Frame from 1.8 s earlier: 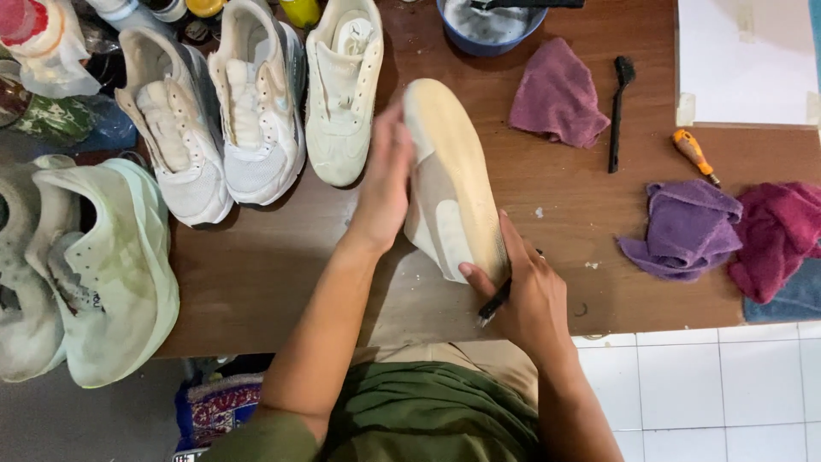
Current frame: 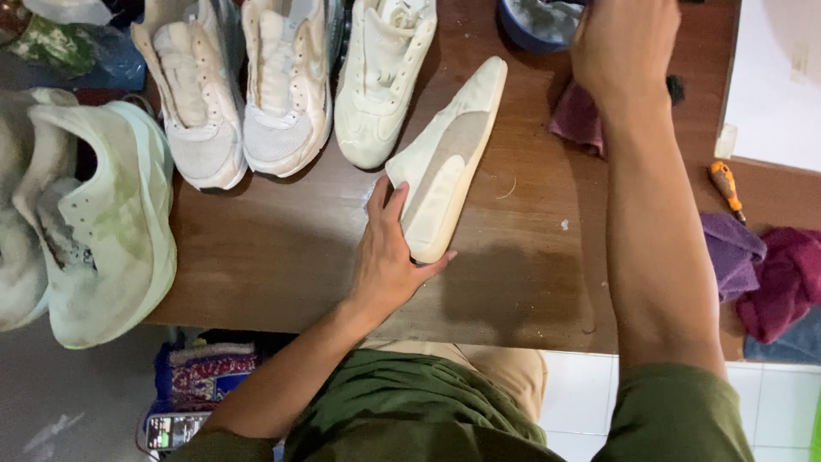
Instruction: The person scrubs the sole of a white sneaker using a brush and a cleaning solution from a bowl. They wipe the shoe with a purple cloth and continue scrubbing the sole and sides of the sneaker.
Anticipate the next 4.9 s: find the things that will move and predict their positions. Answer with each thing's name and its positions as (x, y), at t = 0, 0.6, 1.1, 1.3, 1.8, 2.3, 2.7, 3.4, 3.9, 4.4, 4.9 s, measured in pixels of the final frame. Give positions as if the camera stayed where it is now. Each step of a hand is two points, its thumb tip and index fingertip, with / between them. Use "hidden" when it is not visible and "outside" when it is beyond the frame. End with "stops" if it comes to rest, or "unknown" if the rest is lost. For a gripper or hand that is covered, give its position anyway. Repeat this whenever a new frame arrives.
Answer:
white sneaker with grey stripe and tan sole: (446, 157) (495, 133) (496, 131) (498, 132) (500, 131) (498, 129) stops
black scrubbing brush: hidden (558, 161) (573, 152) (572, 161) (525, 191) (563, 168) (516, 196) (557, 156) (539, 168) (572, 153) (535, 188)
left hand: (456, 254)/(403, 185) (463, 222)/(458, 143) (461, 229)/(459, 139) (463, 225)/(459, 140) (464, 225)/(458, 141) (462, 219)/(459, 135) (456, 221)/(452, 133) (465, 219)/(452, 133) (470, 217)/(457, 130) (462, 218)/(456, 132) (463, 217)/(458, 132)
right hand: (601, 4)/(606, 7) (515, 149)/(529, 177) (552, 136)/(555, 165) (544, 142)/(548, 173) (486, 184)/(505, 217) (526, 150)/(534, 185) (475, 203)/(489, 222) (531, 144)/(534, 167) (503, 158)/(511, 182) (530, 136)/(538, 165) (486, 185)/(492, 199)

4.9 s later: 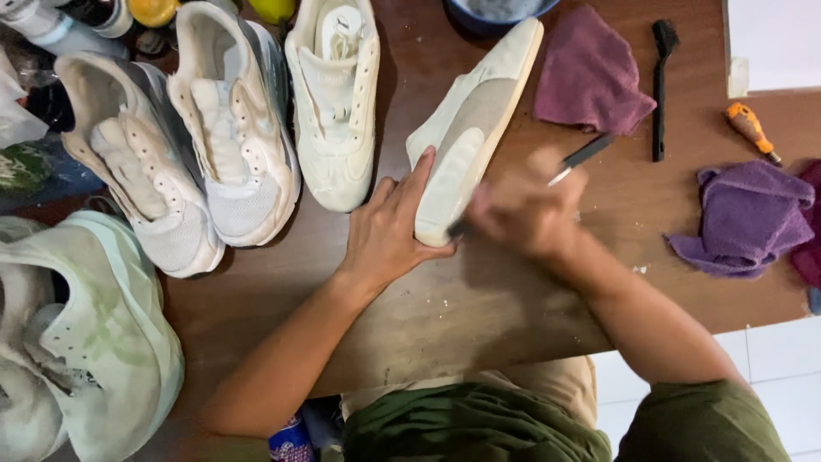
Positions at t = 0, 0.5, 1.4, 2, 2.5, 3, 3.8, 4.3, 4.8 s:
black scrubbing brush: (531, 185) (533, 162) (555, 142) (551, 147) (574, 138) (632, 110) (524, 193) (454, 301) (602, 283)
mauve purple cloth: (590, 74) (590, 74) (590, 74) (590, 74) (590, 74) (580, 87) (509, 142) (436, 249) (563, 201)
left hand: (459, 236)/(428, 150) (456, 235)/(425, 151) (461, 235)/(433, 156) (461, 236)/(437, 158) (462, 233)/(437, 159) (462, 241)/(422, 149) (447, 248)/(427, 158) (448, 232)/(426, 161) (456, 248)/(414, 151)
right hand: (476, 194)/(487, 207) (507, 163)/(529, 183) (511, 143)/(506, 150) (513, 149)/(513, 161) (526, 134)/(529, 149) (612, 122)/(616, 84) (483, 177)/(474, 151) (424, 294)/(418, 288) (595, 227)/(611, 177)

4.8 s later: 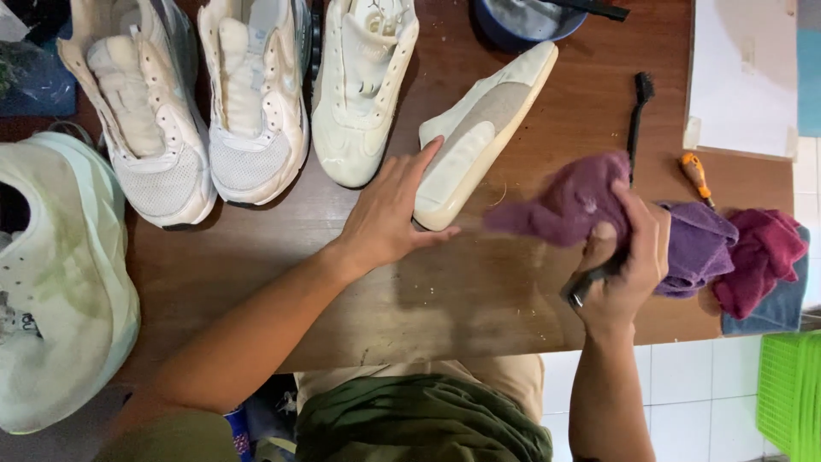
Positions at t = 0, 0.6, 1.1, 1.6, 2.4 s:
white sneaker with grey stripe and tan sole: (482, 132) (482, 132) (469, 152) (448, 135) (456, 133)
black scrubbing brush: (600, 275) (475, 260) (645, 237) (629, 37) hidden
mauve purple cloth: (575, 201) (471, 199) (582, 189) (559, 187) (559, 187)
left hand: (460, 236)/(439, 138) (446, 237)/(431, 136) (437, 213)/(423, 134) (451, 247)/(429, 156) (448, 244)/(416, 185)
right hand: (604, 224)/(618, 186) (436, 255)/(424, 239) (651, 202)/(653, 162) (640, 61)/(630, 25) unknown

